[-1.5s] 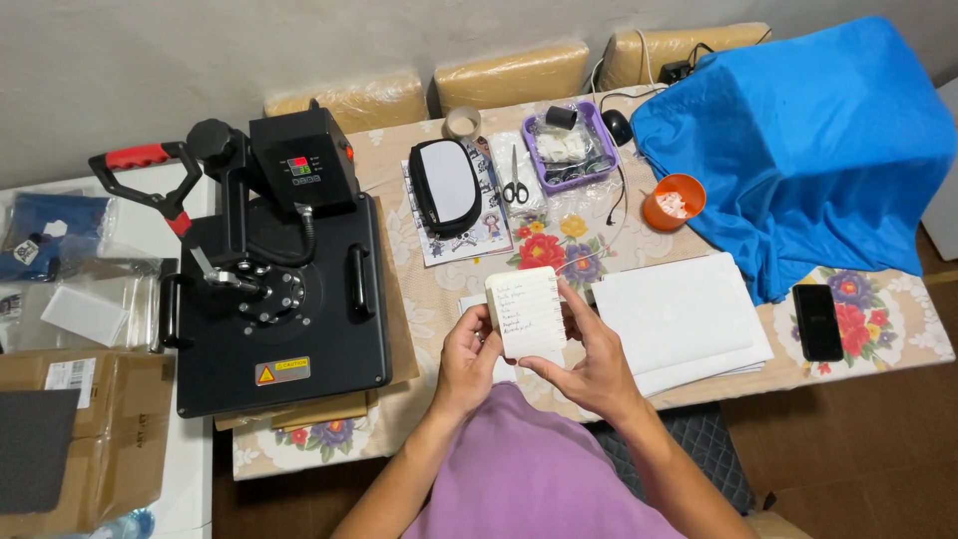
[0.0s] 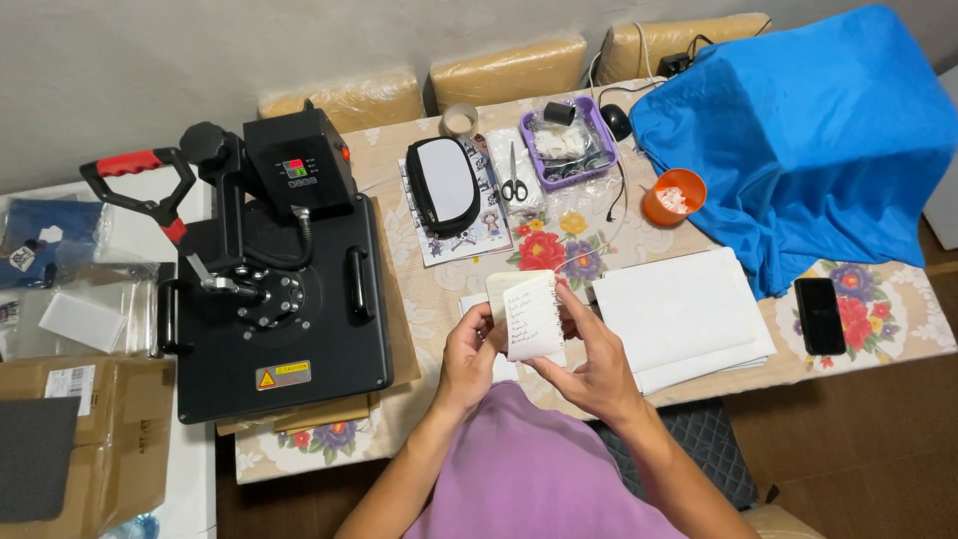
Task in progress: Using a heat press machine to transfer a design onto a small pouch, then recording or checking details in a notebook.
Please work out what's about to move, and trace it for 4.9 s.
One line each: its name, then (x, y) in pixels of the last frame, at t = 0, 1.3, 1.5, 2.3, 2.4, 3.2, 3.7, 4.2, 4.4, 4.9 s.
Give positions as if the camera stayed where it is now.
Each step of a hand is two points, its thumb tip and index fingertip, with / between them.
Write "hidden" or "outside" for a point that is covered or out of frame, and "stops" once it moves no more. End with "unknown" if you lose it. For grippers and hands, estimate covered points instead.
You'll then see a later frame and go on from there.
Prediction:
small spiral notebook: (527, 314) (533, 320) (562, 318) (596, 302) (603, 301) (591, 293) (587, 281) (584, 238) stops
left hand: (505, 321)/(511, 311) (508, 327)/(512, 315) (517, 330)/(522, 318) (538, 323)/(539, 310) (544, 322)/(545, 309) (564, 315)/(559, 302) (562, 309)/(558, 290) (540, 336)/(537, 331) (545, 343)/(543, 345) (543, 369)/(532, 364)
right hand: (527, 356)/(562, 280) (540, 359)/(571, 286) (566, 340)/(558, 311) (639, 309)/(601, 314) (658, 304)/(608, 309) (699, 328)/(608, 292) (602, 305)/(590, 292) (597, 246)/(601, 235) (591, 257)/(592, 249) (564, 383)/(558, 377)

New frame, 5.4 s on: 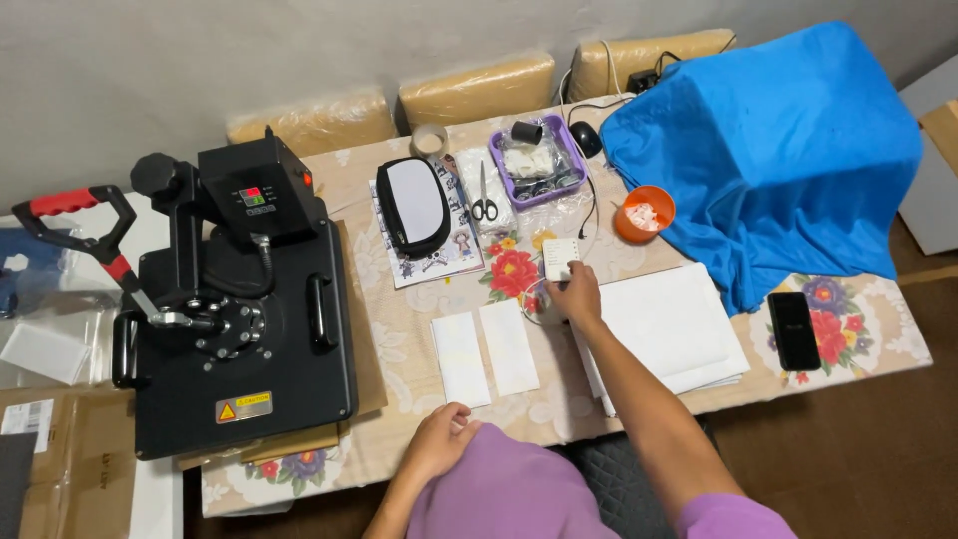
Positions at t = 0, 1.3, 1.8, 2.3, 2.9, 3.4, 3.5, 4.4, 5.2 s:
small spiral notebook: (561, 259) (494, 348) (467, 370) (472, 379) (472, 380) (475, 385) (478, 385) (491, 376) (513, 379)
left hand: (479, 421)/(470, 415) (479, 365)/(486, 351) (452, 383)/(453, 361) (458, 393)/(457, 365) (459, 394)/(460, 370) (464, 395)/(463, 368) (470, 395)/(469, 370) (468, 392)/(464, 365) (479, 400)/(477, 376)
right hand: (546, 280)/(570, 263) (482, 372)/(515, 307) (460, 400)/(488, 328) (491, 381)/(493, 332) (482, 401)/(492, 338) (459, 446)/(485, 350) (458, 444)/(489, 346) (498, 392)/(538, 336) (484, 419)/(543, 345)

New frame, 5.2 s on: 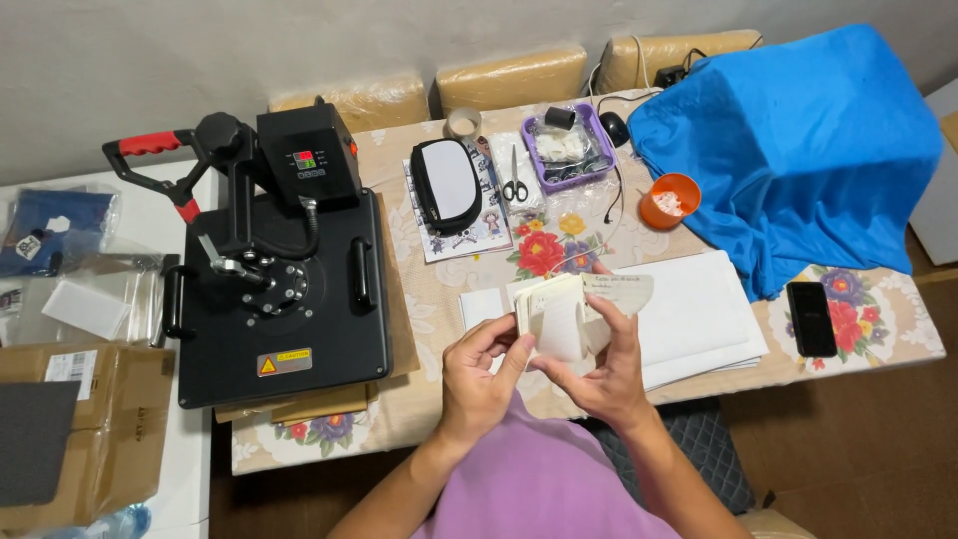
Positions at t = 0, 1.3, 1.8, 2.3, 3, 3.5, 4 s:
small spiral notebook: (566, 316) (556, 316) (556, 315) (563, 311) (555, 319) (562, 297) (576, 255)
left hand: (530, 338)/(527, 317) (523, 339)/(510, 316) (527, 340)/(513, 316) (539, 349)/(521, 320) (517, 308)/(526, 287) (525, 286)/(556, 280) (551, 276)/(539, 264)
right hand: (532, 360)/(594, 286) (571, 332)/(568, 307) (545, 358)/(560, 310) (602, 313)/(576, 296) (558, 322)/(550, 313) (571, 293)/(575, 296) (596, 254)/(605, 245)

